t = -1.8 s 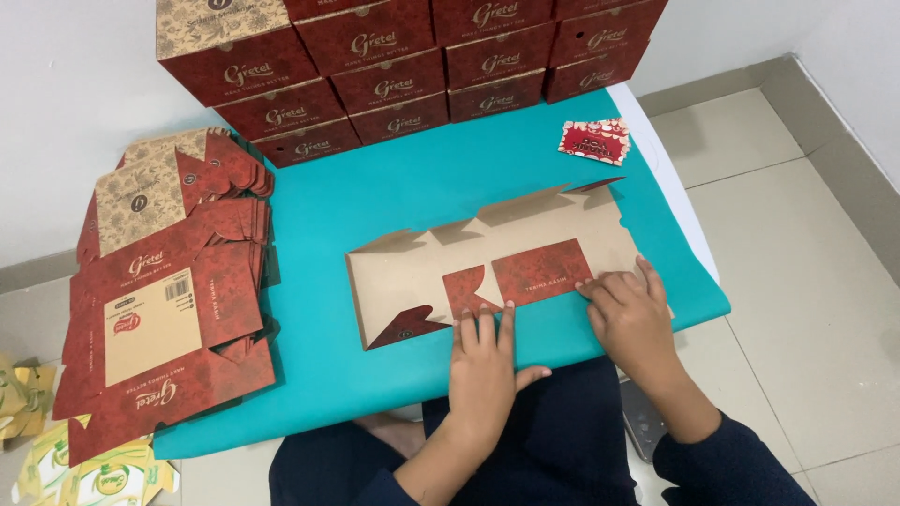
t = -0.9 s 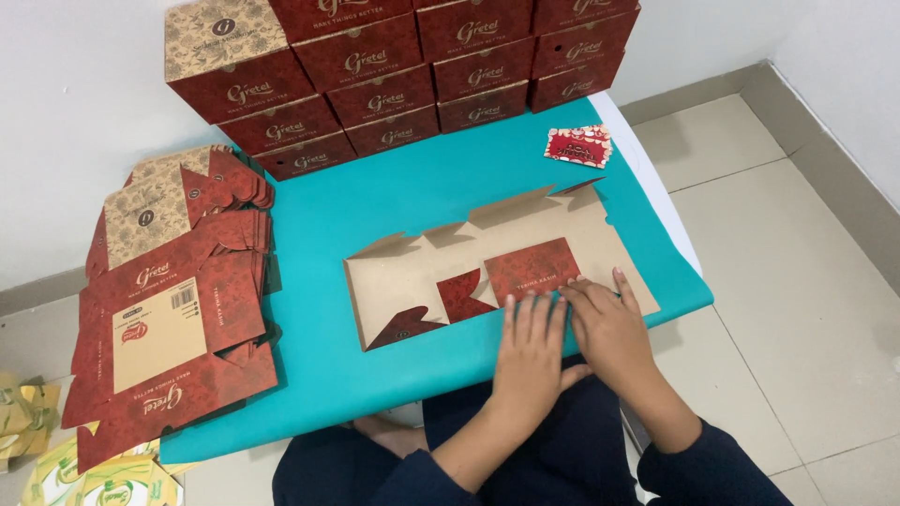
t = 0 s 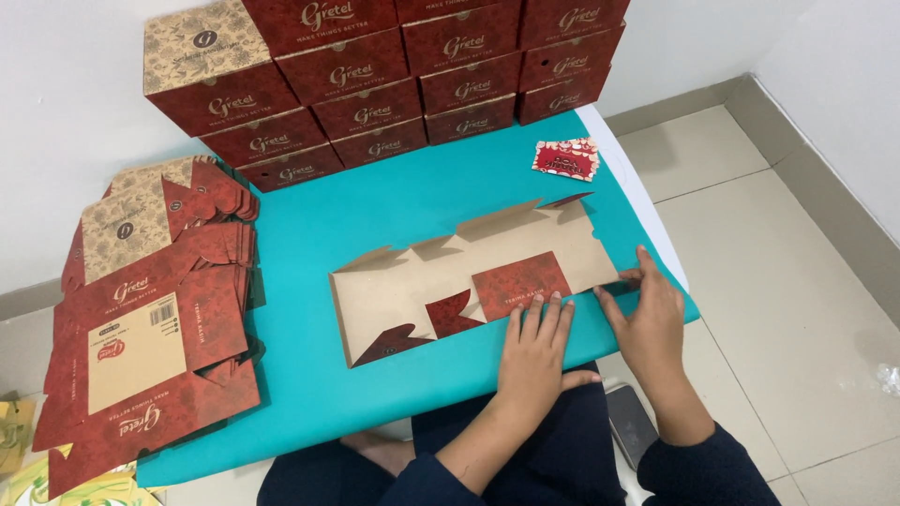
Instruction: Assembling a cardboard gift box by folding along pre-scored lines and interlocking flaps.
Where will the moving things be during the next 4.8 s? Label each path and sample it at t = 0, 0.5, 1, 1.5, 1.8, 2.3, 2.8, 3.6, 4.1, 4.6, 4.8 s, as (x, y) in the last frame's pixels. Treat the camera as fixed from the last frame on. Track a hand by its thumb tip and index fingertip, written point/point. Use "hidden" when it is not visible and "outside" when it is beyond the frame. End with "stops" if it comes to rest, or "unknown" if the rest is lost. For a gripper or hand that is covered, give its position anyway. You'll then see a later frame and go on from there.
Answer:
red and kraft cardboard gift box: (474, 278) (471, 277) (474, 277) (459, 278) (454, 274) (453, 274) (450, 274) (447, 276) (461, 269) (460, 258) (459, 260)
left hand: (601, 382)/(564, 301) (607, 357)/(578, 294) (552, 257)/(510, 211) (528, 269)/(517, 231) (508, 291)/(515, 255) (503, 293)/(518, 262) (506, 296)/(524, 258) (430, 337)/(417, 325) (490, 311)/(495, 307) (505, 298)/(509, 292) (507, 295)/(514, 290)
right hand: (599, 294)/(642, 249) (589, 284)/(605, 254) (602, 285)/(626, 246) (570, 289)/(556, 274) (549, 280)/(545, 259) (551, 278)/(549, 269) (533, 289)/(523, 271) (525, 299)/(523, 272) (525, 302)/(521, 276) (524, 302)/(520, 279) (522, 305)/(520, 283)

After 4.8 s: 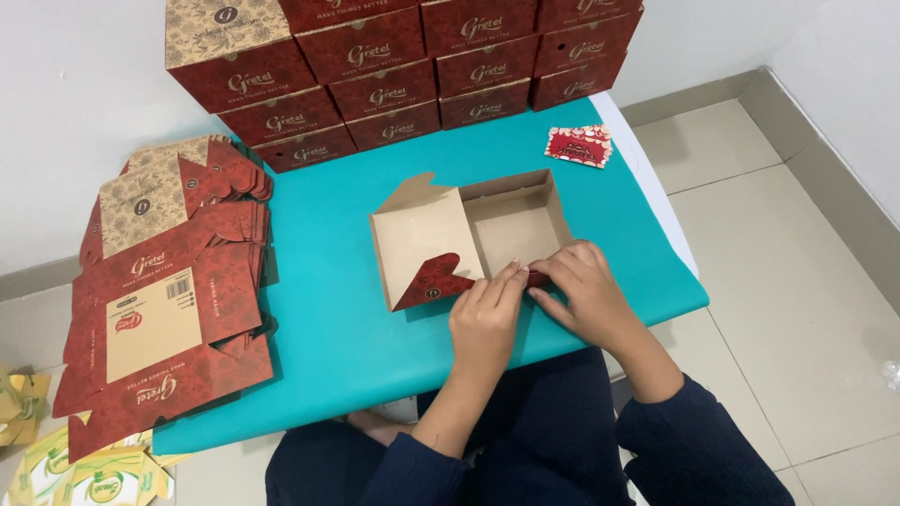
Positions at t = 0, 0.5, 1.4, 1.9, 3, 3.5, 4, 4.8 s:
red and kraft cardboard gift box: (471, 240) (467, 242) (447, 231) (443, 225) (444, 210) (456, 212) stops
left hand: (519, 276)/(525, 271) (495, 286)/(513, 256) (468, 319)/(436, 276) (456, 323)/(456, 280) (434, 285)/(435, 272) (439, 288)/(438, 269) (440, 289)/(441, 282) (416, 284)/(414, 282)
right hand: (532, 288)/(531, 266) (531, 283)/(528, 277) (529, 305)/(526, 274) (503, 266)/(485, 240) (479, 259)/(483, 253) (469, 265)/(468, 254) (467, 270)/(452, 266) (459, 280)/(442, 260)

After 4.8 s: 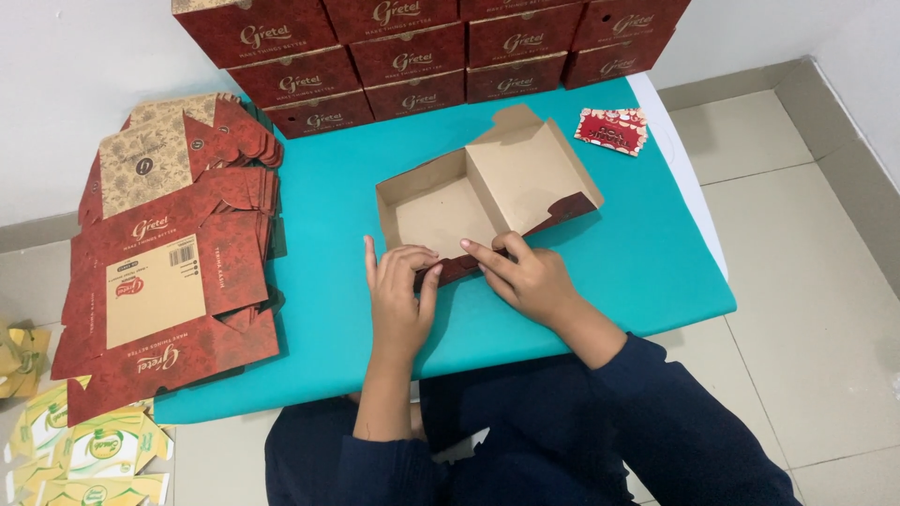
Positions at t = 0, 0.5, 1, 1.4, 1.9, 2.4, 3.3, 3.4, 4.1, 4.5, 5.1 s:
red and kraft cardboard gift box: (485, 193) (487, 192) (482, 191) (483, 199) (462, 215) (465, 228) (457, 233) (455, 233) (451, 231) (463, 229) (473, 223)
red thank-you card: (610, 134) (610, 134) (610, 134) (610, 134) (610, 134) (608, 128) (460, 219) (460, 220) (453, 276) (463, 271) (465, 270)
left hand: (439, 264)/(437, 262) (443, 267)/(445, 268) (459, 272)/(454, 271) (357, 262)/(361, 240) (415, 276)/(397, 224) (430, 261)/(405, 222) (427, 261)/(403, 224) (429, 261)/(404, 224) (424, 261)/(402, 227) (419, 258)/(407, 222) (396, 222)/(411, 206)
right hand: (482, 263)/(466, 241) (485, 264)/(465, 242) (486, 267)/(465, 248) (517, 250)/(514, 257) (528, 237)/(510, 236) (613, 150)/(611, 128) (483, 249)/(470, 246) (483, 251)/(468, 249) (465, 251)/(470, 247) (469, 248)/(481, 237) (558, 120)/(539, 141)

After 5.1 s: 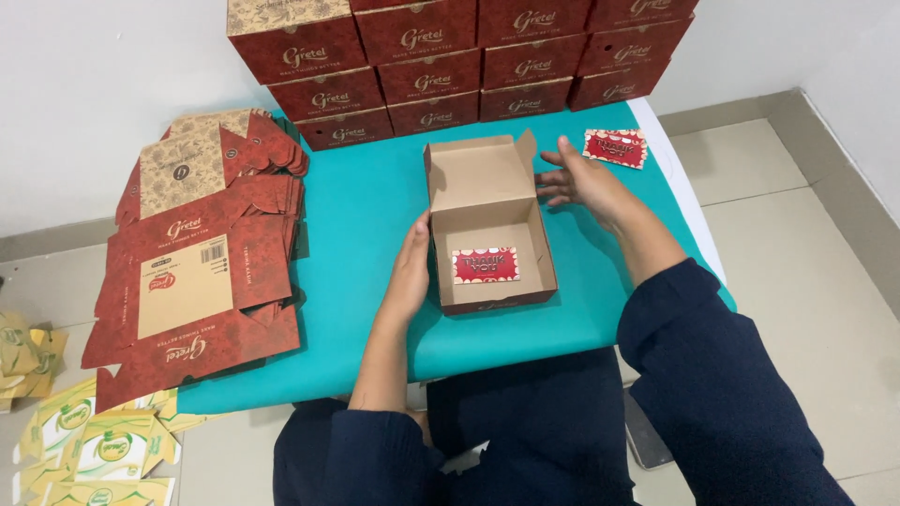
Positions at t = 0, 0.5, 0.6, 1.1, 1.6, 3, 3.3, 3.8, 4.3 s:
red and kraft cardboard gift box: (488, 228) (482, 228) (483, 231) (489, 257) (487, 258) (482, 246) stops
left hand: (418, 224)/(430, 213) (421, 210)/(417, 191) (424, 214)/(419, 196) (429, 254)/(419, 219) (422, 252)/(419, 218) (438, 291)/(433, 283) (435, 292)/(434, 283) (436, 292)/(435, 284) (447, 298)/(433, 271)
right hand: (567, 135)/(548, 157) (549, 188)/(548, 162) (542, 204)/(543, 170) (543, 246)/(534, 192) (546, 249)/(534, 197) (537, 277)/(533, 260) (539, 276)/(531, 261) (538, 274)/(530, 262) (528, 286)/(536, 272)

